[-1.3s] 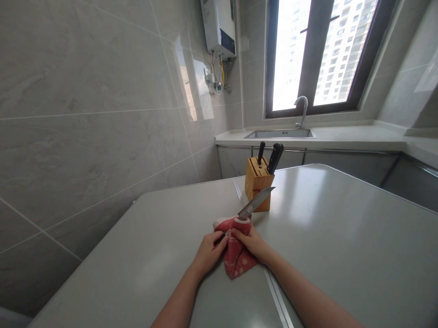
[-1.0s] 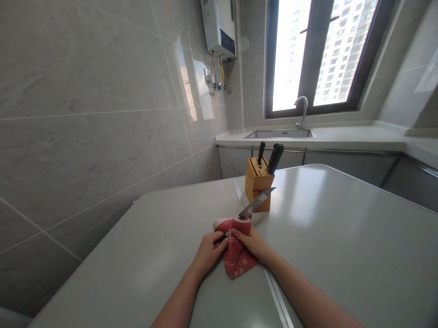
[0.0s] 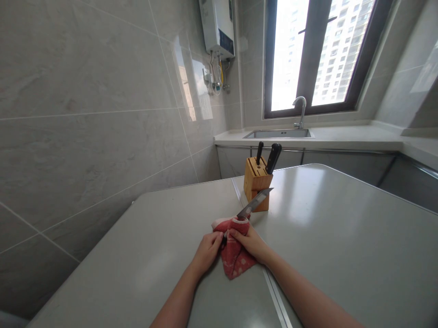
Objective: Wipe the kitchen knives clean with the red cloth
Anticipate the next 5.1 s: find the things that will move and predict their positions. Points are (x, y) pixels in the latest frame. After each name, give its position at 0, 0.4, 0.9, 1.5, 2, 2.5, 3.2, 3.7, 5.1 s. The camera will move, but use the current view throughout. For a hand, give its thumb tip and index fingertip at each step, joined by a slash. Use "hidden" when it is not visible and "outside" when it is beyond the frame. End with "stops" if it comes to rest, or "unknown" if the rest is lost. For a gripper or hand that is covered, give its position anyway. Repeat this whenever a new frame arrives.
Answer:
right hand: (231, 229)/(229, 226) (233, 227)/(230, 226) (234, 225)/(231, 224) (235, 224)/(232, 226) (239, 219)/(235, 223) (237, 221)/(233, 222) (237, 221)/(233, 223) (234, 224)/(231, 224) (232, 229)/(230, 227)

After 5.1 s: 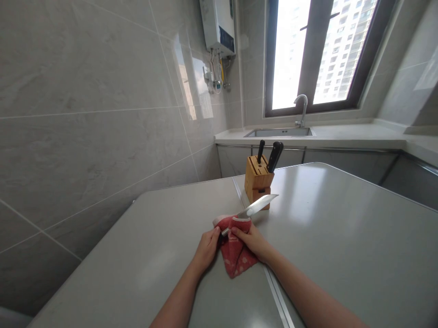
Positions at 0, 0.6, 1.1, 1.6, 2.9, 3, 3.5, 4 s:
left hand: (219, 227)/(223, 242) (217, 225)/(220, 247) (219, 226)/(221, 241) (220, 227)/(220, 240) (224, 230)/(224, 242) (224, 231)/(225, 243) (227, 234)/(225, 246) (230, 238)/(228, 246)

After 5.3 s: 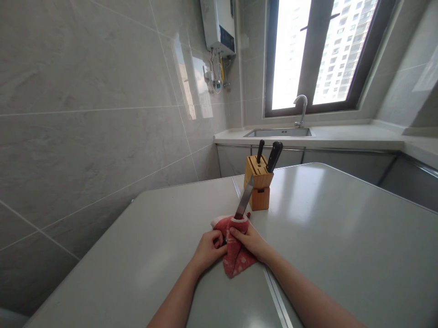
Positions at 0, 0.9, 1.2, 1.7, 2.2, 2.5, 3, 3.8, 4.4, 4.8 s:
left hand: (227, 245)/(218, 247) (229, 244)/(222, 248) (226, 236)/(226, 247) (223, 231)/(223, 245) (221, 229)/(223, 242) (223, 230)/(226, 237) (227, 235)/(228, 241) stops

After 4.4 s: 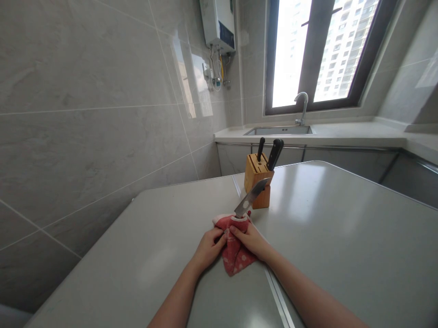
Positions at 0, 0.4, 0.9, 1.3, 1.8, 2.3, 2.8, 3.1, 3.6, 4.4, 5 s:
left hand: (230, 234)/(231, 240) (229, 233)/(231, 240) (229, 234)/(230, 243) (232, 237)/(231, 244) (229, 235)/(230, 244) (223, 228)/(225, 245) (223, 228)/(222, 247) (224, 228)/(223, 247) (225, 230)/(226, 244) (227, 233)/(225, 244) (229, 237)/(223, 245)

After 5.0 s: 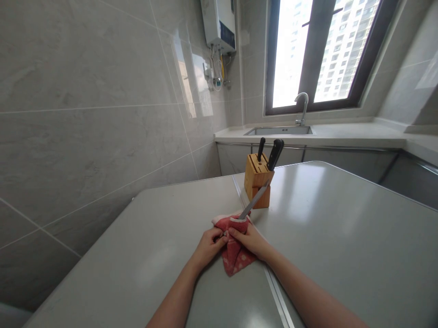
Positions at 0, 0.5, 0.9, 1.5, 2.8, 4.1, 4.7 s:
left hand: (229, 236)/(222, 244) (223, 229)/(224, 243) (228, 235)/(228, 247) stops

